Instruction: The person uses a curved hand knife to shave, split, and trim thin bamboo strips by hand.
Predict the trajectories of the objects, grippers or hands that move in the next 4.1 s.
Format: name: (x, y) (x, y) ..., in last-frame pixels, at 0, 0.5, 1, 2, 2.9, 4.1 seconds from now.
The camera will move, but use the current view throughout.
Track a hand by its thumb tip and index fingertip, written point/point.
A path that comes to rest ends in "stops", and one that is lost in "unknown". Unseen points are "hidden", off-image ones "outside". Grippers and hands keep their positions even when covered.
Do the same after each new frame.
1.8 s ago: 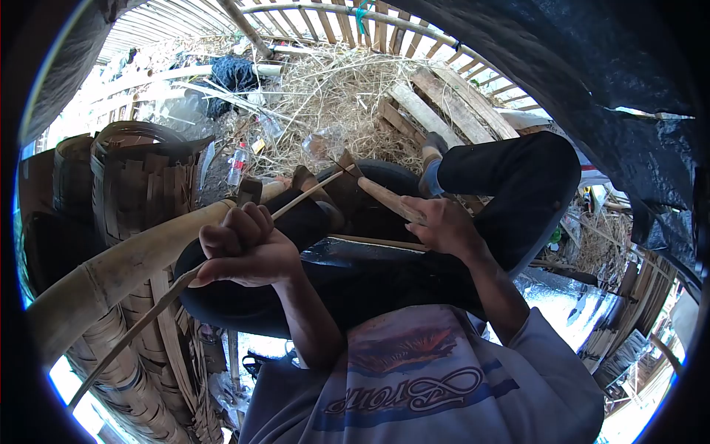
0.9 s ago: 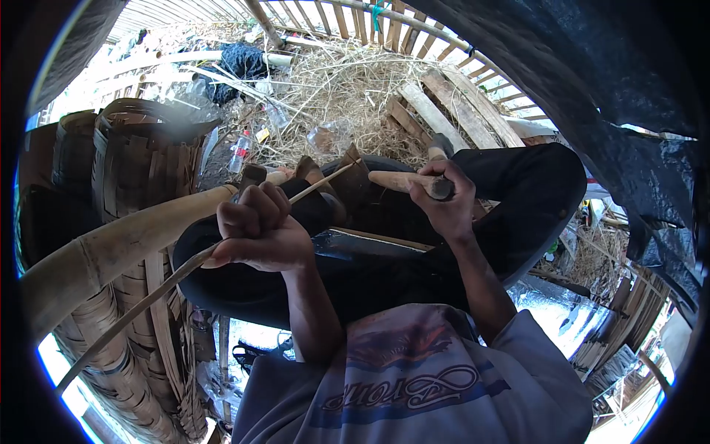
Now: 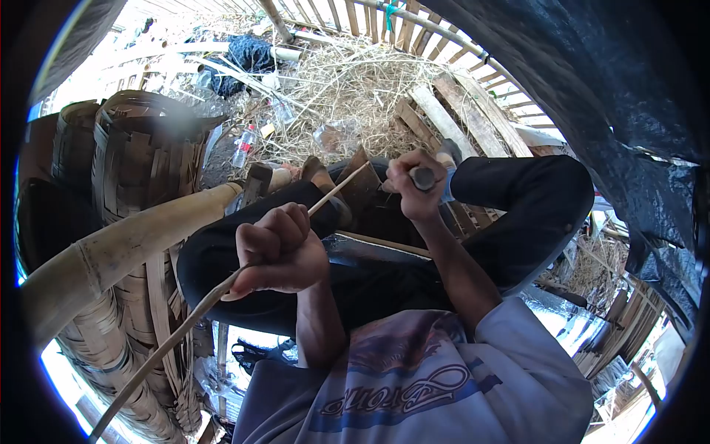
thin bamboo strip: (222, 289) (221, 287) (217, 287) (221, 285) (235, 230) (211, 311)
curved knife with wooden handle: (394, 185) (395, 173) (393, 179) (402, 171) (410, 171) (408, 181)
left hand: (225, 302)/(270, 247) (222, 302)/(266, 252) (220, 297)/(266, 248) (224, 302)/(269, 246) (252, 258)/(298, 232) (216, 324)/(254, 272)
right hand: (396, 165)/(400, 171) (421, 146)/(417, 152) (400, 146)/(401, 152) (426, 142)/(427, 147) (431, 137)/(429, 143) (429, 147)/(428, 154)

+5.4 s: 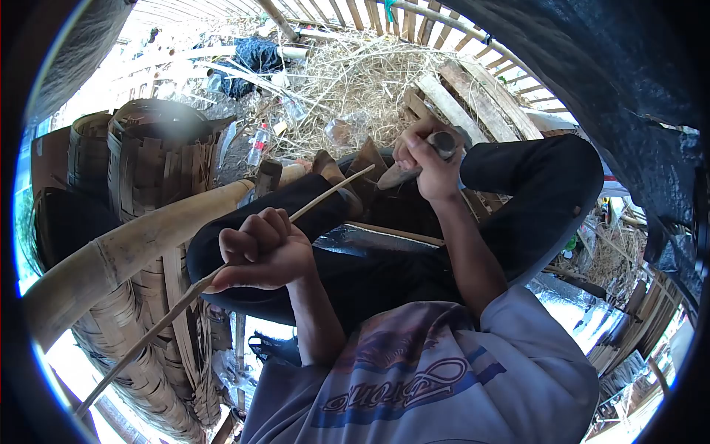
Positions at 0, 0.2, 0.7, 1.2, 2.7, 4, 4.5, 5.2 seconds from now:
thin bamboo strip: (204, 284) (200, 280) (212, 279) (219, 280) (215, 282) (221, 288) (217, 282) (224, 287)
curved knife with wooden handle: (399, 174) (414, 180) (403, 164) (395, 167) (408, 153) (400, 163) (427, 172) (399, 160)
left hand: (207, 294)/(249, 250) (207, 292)/(247, 248) (209, 292)/(254, 251) (214, 294)/(264, 256) (220, 297)/(268, 253) (224, 299)/(271, 254) (219, 294)/(265, 248) (224, 300)/(270, 254)
right hand: (407, 138)/(409, 149) (416, 140)/(420, 147) (405, 125)/(409, 134) (401, 131)/(402, 139) (392, 141)/(396, 148) (396, 136)/(399, 145) (417, 132)/(423, 146) (391, 133)/(396, 141)

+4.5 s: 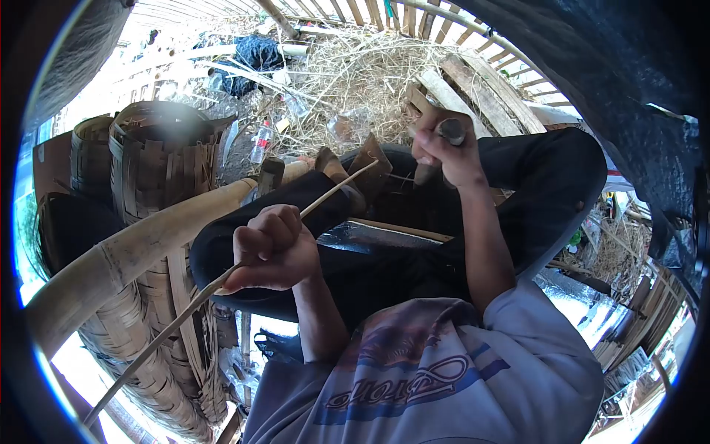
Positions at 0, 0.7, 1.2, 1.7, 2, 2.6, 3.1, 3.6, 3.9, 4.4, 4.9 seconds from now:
thin bamboo strip: (219, 283) (226, 288) (234, 293) (232, 287) (229, 291) (228, 290) (227, 291) (223, 286) (220, 285) (217, 282) (209, 285)
curved knife with wooden handle: (427, 170) (399, 157) (403, 159) (402, 157) (403, 156) (402, 159) (397, 165) (397, 161) (396, 162) (397, 162) (404, 160)
left hand: (220, 295)/(266, 249) (225, 301)/(270, 254) (235, 304)/(278, 257) (230, 303)/(275, 255) (230, 305)/(272, 255) (228, 305)/(271, 255) (227, 303)/(270, 256) (225, 301)/(267, 254) (221, 300)/(263, 252) (222, 296)/(261, 248) (220, 291)/(257, 245)
right hand: (416, 129)/(423, 143) (390, 130)/(396, 138) (400, 125)/(405, 135) (399, 123)/(403, 133) (410, 118)/(412, 130) (394, 126)/(400, 138) (392, 136)/(399, 148) (404, 129)/(406, 139) (401, 135)/(404, 146) (406, 129)/(406, 138) (406, 128)/(406, 137)

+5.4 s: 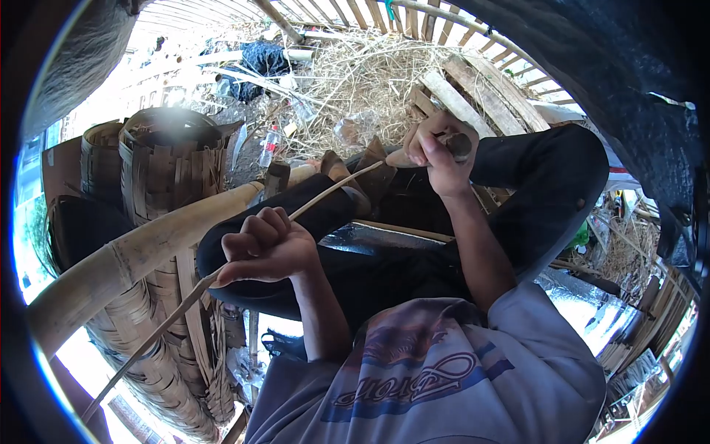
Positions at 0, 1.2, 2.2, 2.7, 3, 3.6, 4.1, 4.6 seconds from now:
curved knife with wooden handle: (406, 159) (395, 162) (400, 159) (409, 157) (418, 147) (410, 155) (399, 167) (411, 151)
left hand: (214, 286)/(252, 246) (225, 292)/(263, 247) (224, 288)/(263, 244) (222, 288)/(264, 245) (216, 282)/(261, 245) (215, 284)/(262, 251) (223, 286)/(269, 250) (225, 283)/(269, 249)
right hand: (422, 135)/(423, 145) (416, 135)/(417, 146) (389, 134)/(395, 144) (409, 119)/(411, 128) (434, 112)/(435, 122) (437, 125)/(433, 135) (410, 141)/(415, 152) (396, 138)/(402, 149)

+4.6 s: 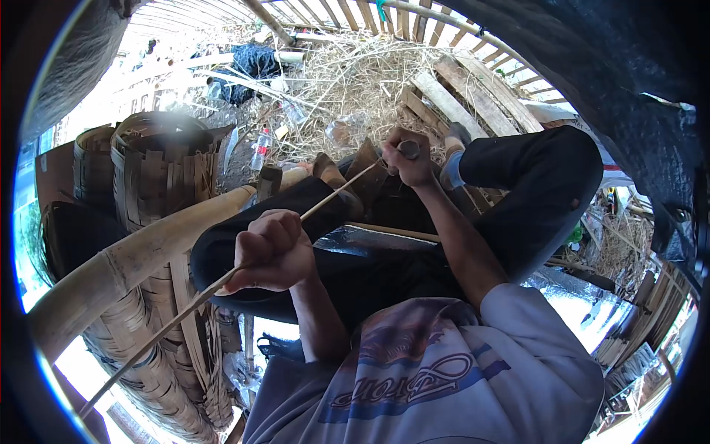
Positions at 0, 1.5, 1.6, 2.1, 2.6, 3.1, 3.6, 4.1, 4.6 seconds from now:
thin bamboo strip: (217, 285) (216, 282) (218, 282) (217, 284) (215, 279) (221, 283) (224, 280) (227, 277) (213, 261)
curved knife with wooden handle: (404, 153) (397, 160) (400, 157) (395, 165) (399, 161) (398, 160) (401, 166) (412, 138) (415, 158)
left hand: (221, 290)/(264, 256) (220, 291)/(264, 253) (220, 290)/(263, 254) (218, 293)/(264, 252) (218, 290)/(264, 250) (221, 293)/(268, 252) (222, 291)/(271, 252) (227, 287)/(269, 245) (224, 266)/(257, 239)
right hand: (389, 141)/(394, 151) (390, 131)/(395, 141) (395, 124)/(400, 135) (409, 133)/(411, 144) (408, 127)/(408, 136) (406, 130)/(407, 139) (403, 146)/(410, 154) (385, 145)/(399, 153) (444, 109)/(446, 125)

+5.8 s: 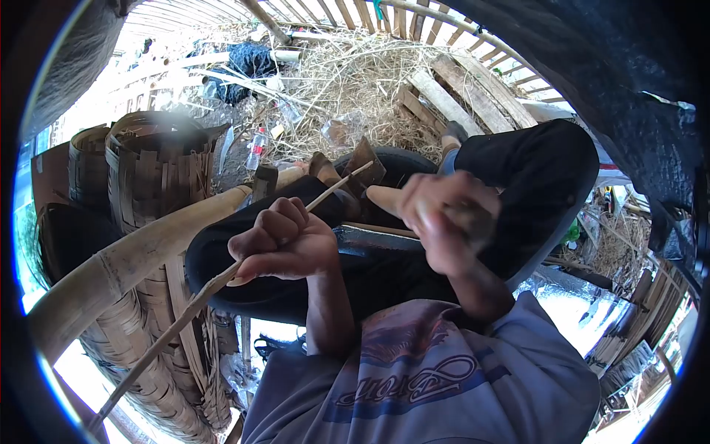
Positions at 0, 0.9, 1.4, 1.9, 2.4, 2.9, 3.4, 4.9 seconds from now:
curved knife with wooden handle: (393, 201) (392, 179) (394, 185) (390, 178) (393, 175) (391, 172) (398, 168) (395, 167)
left hand: (235, 285)/(266, 245) (228, 277)/(259, 241) (232, 272)/(263, 237) (228, 271)/(260, 237) (230, 261)/(255, 235) (233, 263)/(258, 233) (236, 262)/(261, 230) (238, 264)/(265, 232)
right hand: (431, 218)/(442, 209) (411, 165)/(417, 169) (390, 169)/(404, 182) (388, 160)/(399, 171) (419, 155)/(419, 162) (402, 154)/(404, 161) (400, 148)/(404, 158) (394, 144)/(397, 153)

